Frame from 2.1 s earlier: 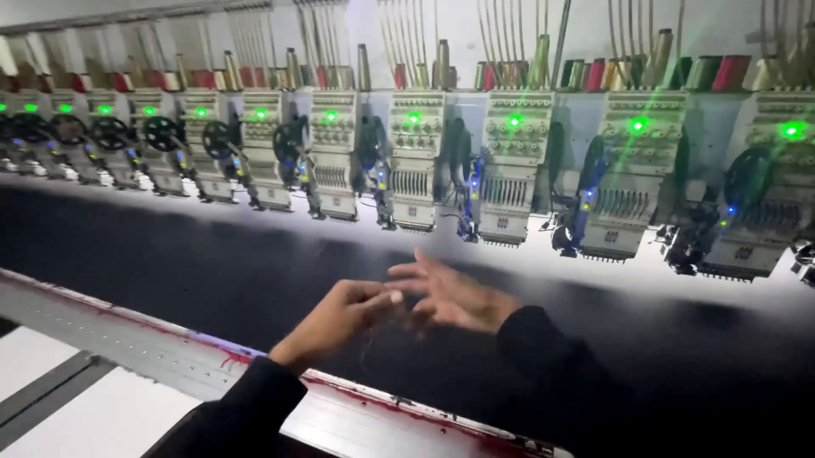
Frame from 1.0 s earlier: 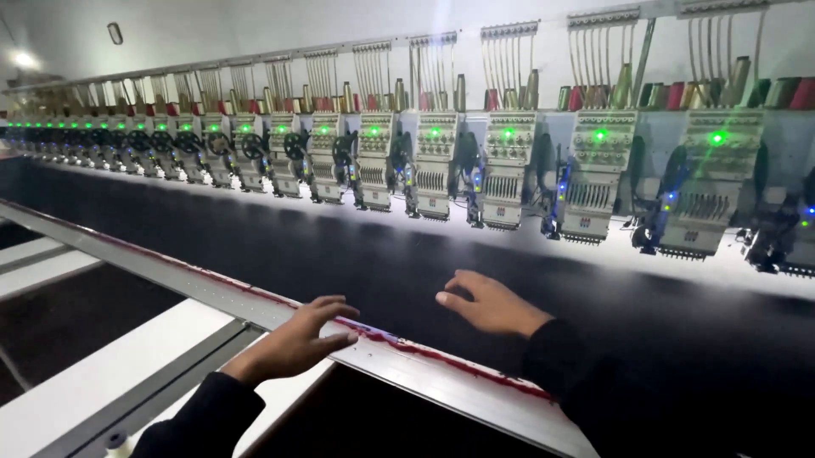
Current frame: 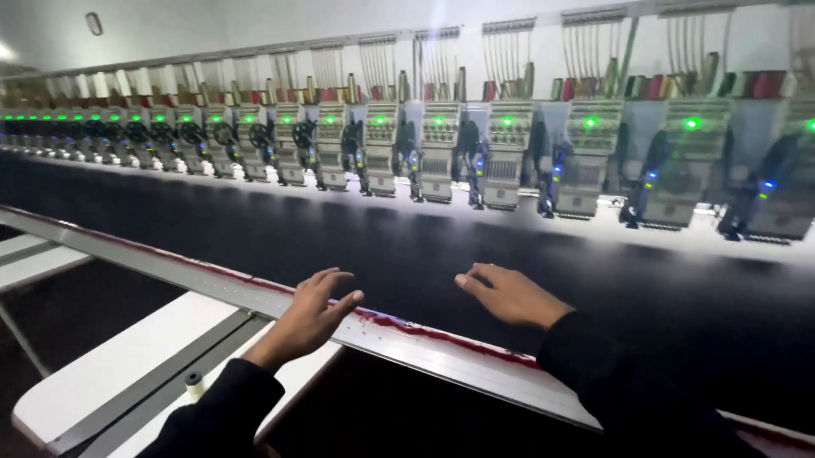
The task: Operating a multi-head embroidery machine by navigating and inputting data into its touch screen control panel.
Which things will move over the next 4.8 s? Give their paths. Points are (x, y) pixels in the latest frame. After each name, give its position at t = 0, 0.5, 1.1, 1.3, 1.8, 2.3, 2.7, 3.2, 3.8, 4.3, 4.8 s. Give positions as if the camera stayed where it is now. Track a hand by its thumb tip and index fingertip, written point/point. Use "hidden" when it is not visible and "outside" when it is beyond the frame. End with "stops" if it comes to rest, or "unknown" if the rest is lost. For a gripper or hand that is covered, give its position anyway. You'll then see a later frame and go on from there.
left hand: (359, 295)/(353, 277) (380, 313)/(369, 286) (442, 309)/(427, 264) (455, 311)/(439, 264) (471, 313)/(456, 272) (477, 318)/(461, 276) (469, 317)/(454, 277) (470, 321)/(454, 280) (465, 327)/(448, 284) (469, 362)/(450, 306) outside/(519, 367)
right hand: (458, 277)/(465, 282) (550, 206)/(517, 212) (533, 337)/(557, 283) (558, 326)/(584, 279) (575, 332)/(596, 289) (573, 337)/(594, 291) (564, 336)/(583, 292) (561, 340)/(580, 296) (567, 345)/(586, 298) (593, 388)/(610, 329) outside/(772, 422)

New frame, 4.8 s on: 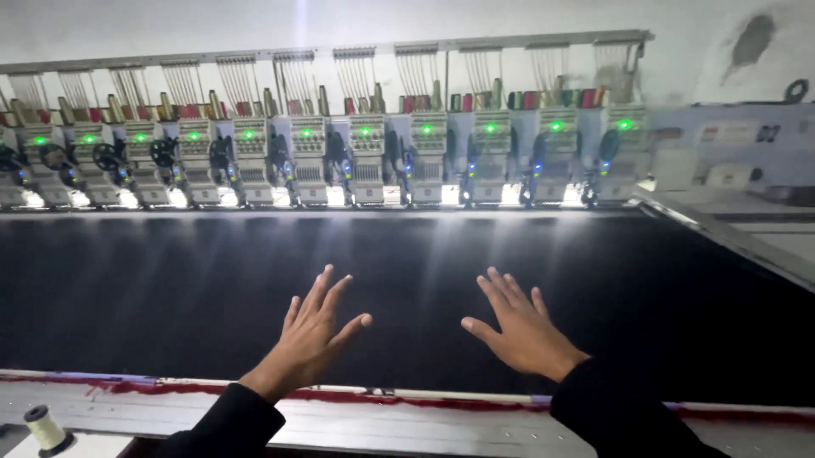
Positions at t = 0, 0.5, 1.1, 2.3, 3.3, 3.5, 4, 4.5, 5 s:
left hand: (366, 319)/(353, 279) (462, 354)/(439, 301) outside/(757, 307) outside outside outside outside outside unknown
right hand: (466, 321)/(482, 278) (590, 376)/(596, 313) outside outside outside outside outside outside outside

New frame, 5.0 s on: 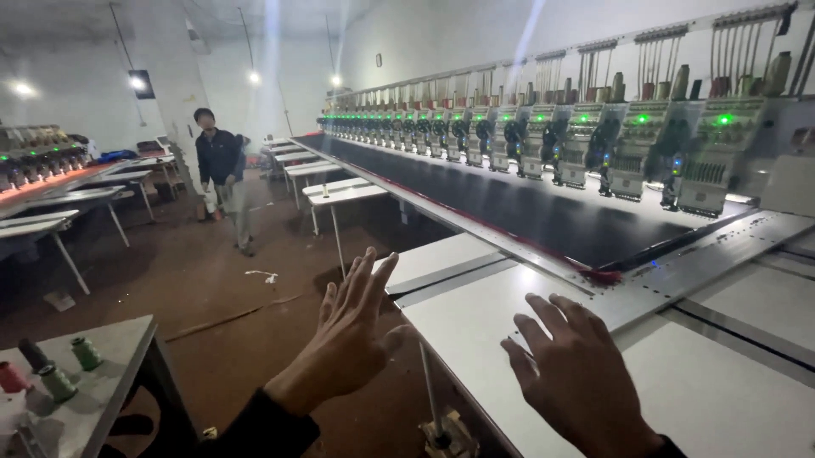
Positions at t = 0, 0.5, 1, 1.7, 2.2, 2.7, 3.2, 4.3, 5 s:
left hand: (406, 332)/(394, 256) (342, 343)/(393, 253) (387, 334)/(386, 250) (421, 336)/(377, 247) (427, 329)/(393, 248) (381, 313)/(376, 330) (386, 306)/(378, 261) (397, 303)/(365, 234) (347, 281)/(367, 267)
right hand: (510, 347)/(519, 324) (550, 355)/(472, 279) (535, 335)/(478, 264) (537, 334)/(481, 262) (549, 353)/(495, 273) (521, 337)/(517, 351) (502, 313)/(478, 267) (457, 306)/(458, 248) (479, 293)/(480, 302)

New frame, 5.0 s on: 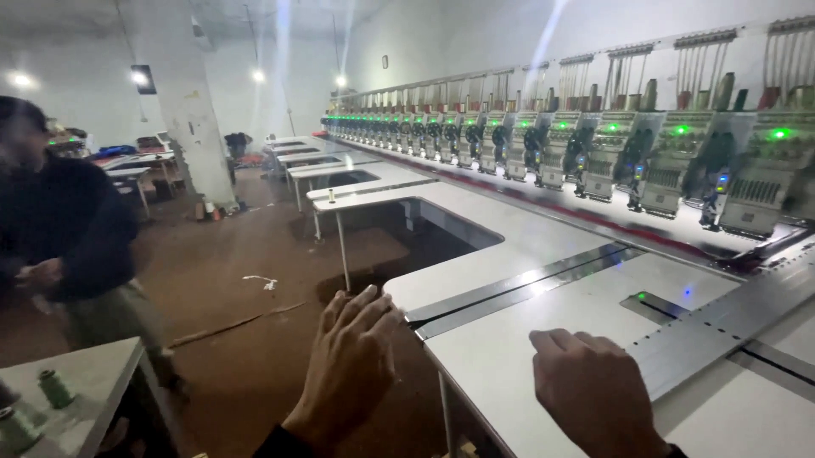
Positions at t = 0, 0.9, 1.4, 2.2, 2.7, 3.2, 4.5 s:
left hand: (379, 332)/(403, 312) (461, 321)/(439, 252) (471, 323)/(454, 269) (618, 338)/(599, 275) outside outside outside
right hand: (550, 352)/(550, 363) (557, 340)/(551, 277) (572, 347)/(578, 329) (758, 385)/(783, 325) outside outside unknown

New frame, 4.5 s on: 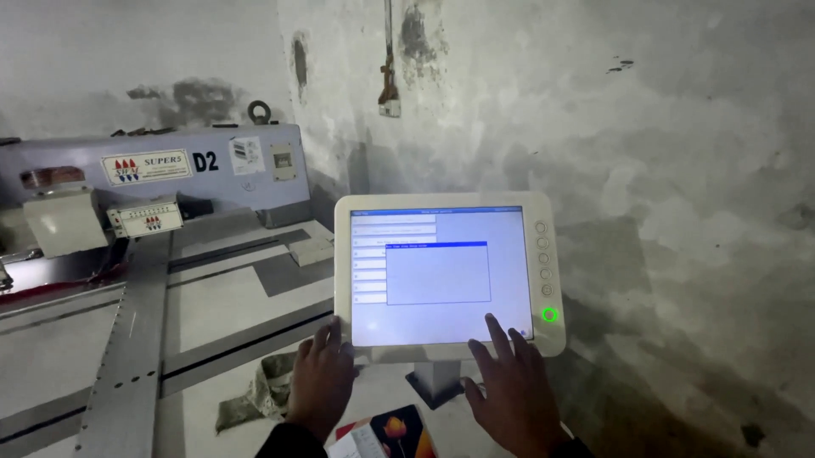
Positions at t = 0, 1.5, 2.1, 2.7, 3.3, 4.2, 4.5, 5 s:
left hand: (352, 370)/(346, 352) (339, 356)/(348, 351) (342, 354)/(353, 345) (347, 355)/(357, 344) (346, 356)/(355, 346) (347, 350)/(355, 348) stops
right hand: (465, 383)/(472, 344) (460, 371)/(470, 350) (451, 348)/(464, 332) (454, 344)/(465, 338) (455, 345)/(466, 334) (443, 330)/(450, 321) (468, 373)/(479, 366) (491, 391)/(501, 400)

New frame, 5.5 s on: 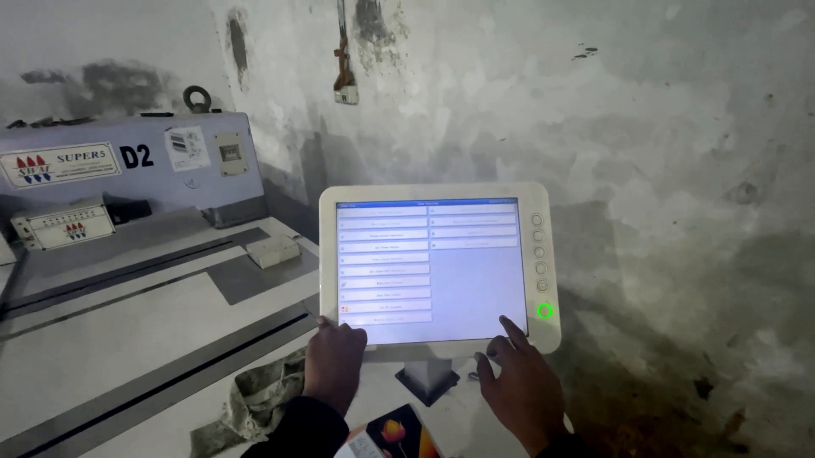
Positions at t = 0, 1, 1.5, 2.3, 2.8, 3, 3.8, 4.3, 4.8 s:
right hand: (481, 358)/(491, 367) (497, 381)/(510, 381) (497, 308)/(505, 305) (413, 287)/(423, 279) (439, 305)/(452, 299) (484, 290)/(492, 285) (501, 275)/(506, 281) (493, 275)/(498, 281) (502, 286)/(509, 291)

